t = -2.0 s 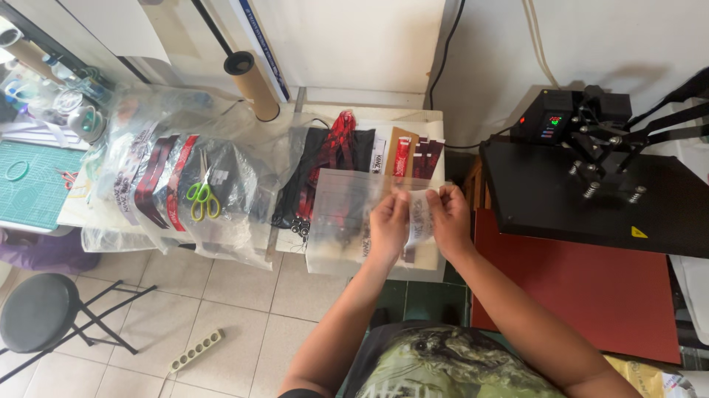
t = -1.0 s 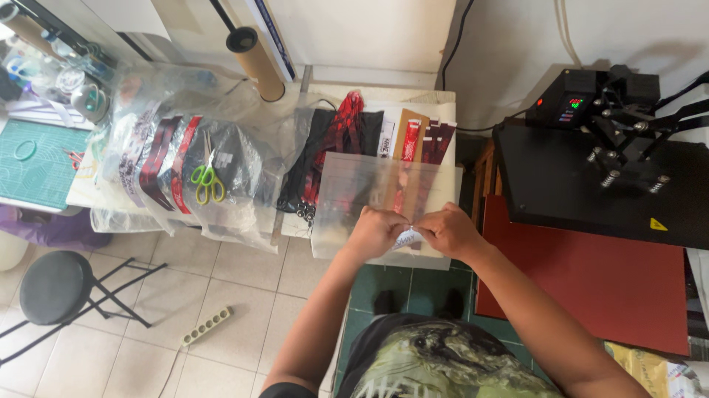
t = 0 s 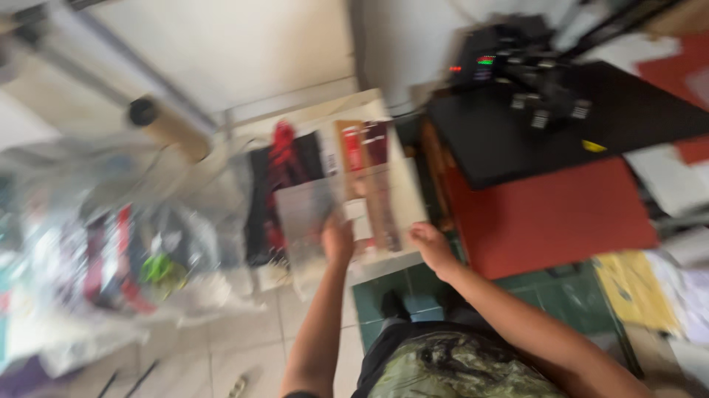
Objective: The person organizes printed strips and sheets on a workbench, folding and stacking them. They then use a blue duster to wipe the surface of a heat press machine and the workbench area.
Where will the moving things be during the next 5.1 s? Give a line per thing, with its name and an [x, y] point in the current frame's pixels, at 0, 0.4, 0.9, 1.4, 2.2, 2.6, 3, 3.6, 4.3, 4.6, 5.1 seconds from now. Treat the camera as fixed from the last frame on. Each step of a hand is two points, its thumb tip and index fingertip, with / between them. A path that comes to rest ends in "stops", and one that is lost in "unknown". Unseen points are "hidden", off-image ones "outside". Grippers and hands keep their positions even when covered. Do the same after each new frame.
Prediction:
large white tracing paper sheet: hidden outside outside outside outside outside outside outside [684, 179] [541, 258] [395, 362]
left hand: [351, 213]/[339, 209] [397, 252]/[395, 251] [512, 270]/[507, 267] [561, 268]/[551, 264] [624, 227]/[614, 227] [664, 204]/[649, 202] outside outside outside/[680, 193] [527, 309]/[515, 292] outside
right hand: [404, 229]/[405, 221] [489, 267]/[483, 261] [591, 292]/[582, 285] [657, 274]/[645, 269] outside outside outside outside outside/[668, 214] [571, 263]/[533, 279] [395, 336]/[378, 330]

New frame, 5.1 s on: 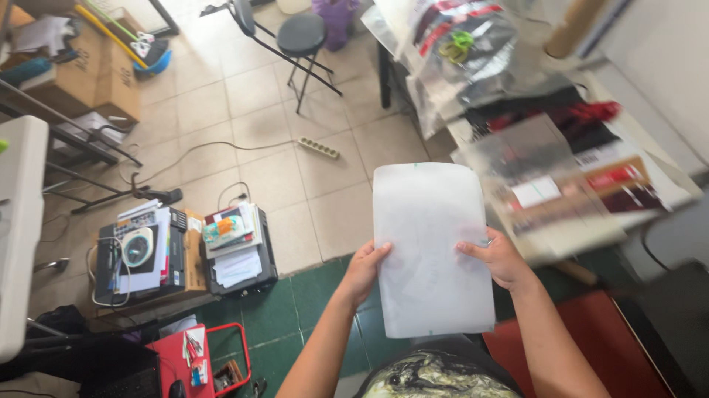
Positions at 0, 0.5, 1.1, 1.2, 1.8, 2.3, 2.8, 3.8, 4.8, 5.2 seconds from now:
translucent plastic sheet with white label: [534, 188] [534, 188] [534, 188] [534, 188] [534, 188] [534, 188] [534, 188] [534, 188] [552, 222] [592, 241]
large white tracing paper sheet: [433, 250] [380, 145] [355, 61] [358, 49] outside outside stops
left hand: [389, 244]/[397, 239] [340, 146]/[341, 143] [316, 59]/[317, 59] [317, 45]/[319, 47] outside outside outside/[373, 0] [467, 154]/[469, 159] [494, 185]/[486, 179] [545, 248]/[554, 232]
right hand: [461, 246]/[458, 233] [399, 129]/[394, 129] [374, 34]/[372, 38] [383, 30]/[383, 31] outside [386, 2]/[393, 6] [394, 31]/[400, 37] [400, 214]/[406, 225] [543, 296]/[544, 317] [554, 278]/[567, 278]

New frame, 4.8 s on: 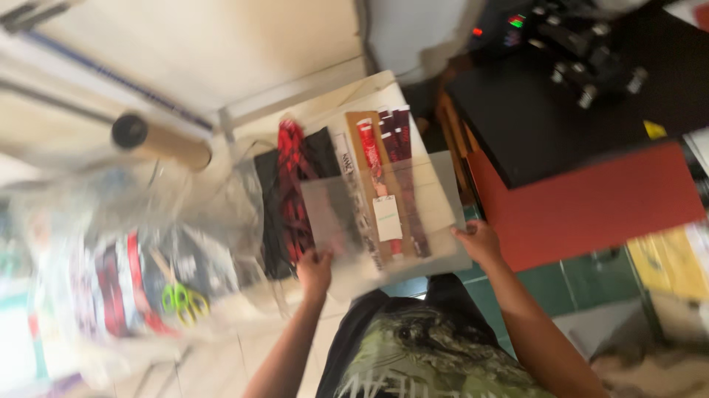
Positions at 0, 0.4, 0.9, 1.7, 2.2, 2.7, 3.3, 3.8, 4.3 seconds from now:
translucent plastic sheet with white label: [384, 221] [413, 211] [387, 209] [385, 213] [395, 207] [396, 192] [413, 185] [416, 193] [416, 191]
left hand: [330, 250]/[322, 255] [412, 235]/[393, 216] [389, 247]/[389, 238] [383, 227]/[369, 211] [386, 222]/[368, 196] [380, 194]/[382, 185] [377, 178]/[385, 178] [384, 184]/[388, 185] [390, 186]/[396, 193]
right hand: [450, 227]/[466, 223] [439, 226]/[437, 209] [409, 232]/[398, 215] [403, 216]/[408, 182] [408, 198]/[401, 188] [406, 187]/[399, 173] [420, 181]/[413, 167] [428, 185]/[420, 173] [419, 188]/[418, 174]

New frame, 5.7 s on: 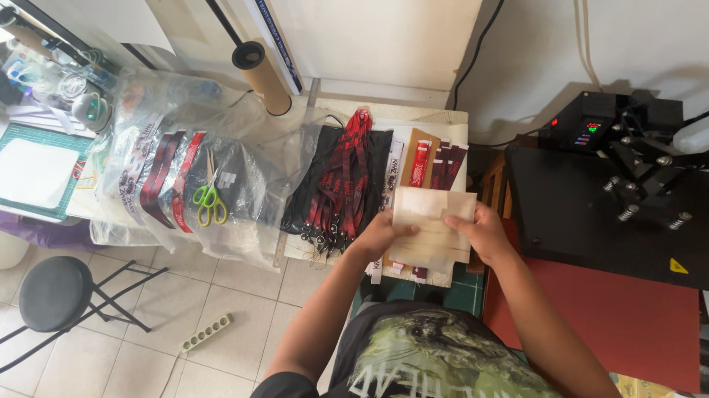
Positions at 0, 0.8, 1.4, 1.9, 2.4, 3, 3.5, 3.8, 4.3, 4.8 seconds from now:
translucent plastic sheet with white label: [432, 227] [431, 234] [408, 252] [420, 212] [419, 209] [423, 237] [427, 252] [449, 251] [460, 258] [441, 288]
left hand: [418, 230]/[419, 218] [407, 228]/[413, 230] [384, 225]/[404, 213] [416, 213]/[421, 208] [416, 208]/[419, 208] [410, 242]/[418, 231] [419, 244]/[426, 242] [429, 242]/[437, 220] [451, 254]/[452, 252] [436, 284]/[437, 279]
right hand: [448, 218]/[447, 206] [449, 229]/[447, 228] [422, 265]/[413, 263] [430, 236]/[421, 230] [424, 241]/[422, 240] [433, 244]/[432, 233] [456, 245]/[439, 240] [461, 257]/[453, 248] [477, 252]/[466, 249] [448, 293]/[441, 272]

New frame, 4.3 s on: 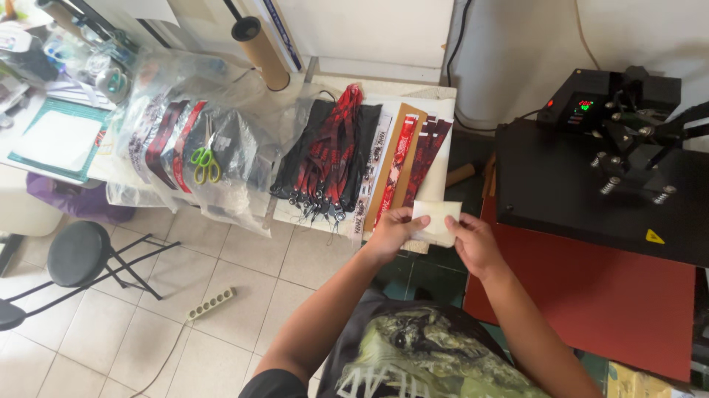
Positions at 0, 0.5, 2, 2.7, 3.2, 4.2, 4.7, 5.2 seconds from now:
translucent plastic sheet with white label: [435, 222] [416, 252] [134, 343] outside outside outside outside outside
left hand: [425, 217]/[427, 217] [410, 246]/[413, 244] [130, 354]/[133, 344] outside outside outside outside outside
right hand: [452, 218]/[443, 215] [422, 256]/[418, 237] [162, 302]/[165, 297] [5, 352]/[17, 350] outside outside outside outside

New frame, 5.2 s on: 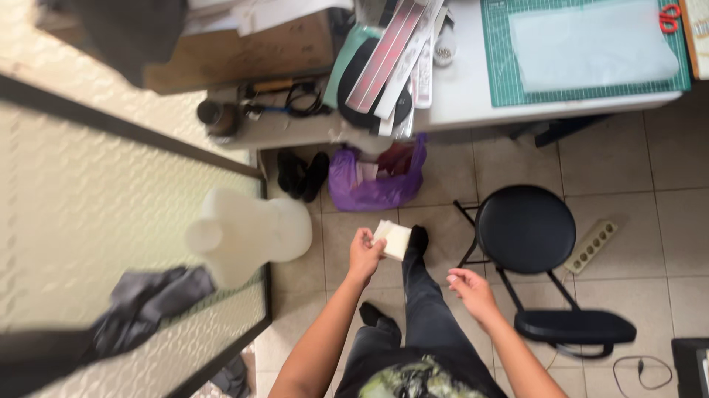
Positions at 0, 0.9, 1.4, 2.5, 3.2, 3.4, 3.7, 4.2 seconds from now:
left hand: [383, 240]/[374, 235] [395, 173]/[389, 169] [400, 172]/[397, 169] [642, 352]/[633, 342] outside outside outside outside
right hand: [451, 276]/[447, 271] [426, 208]/[425, 207] [431, 220]/[430, 219] outside outside outside outside outside

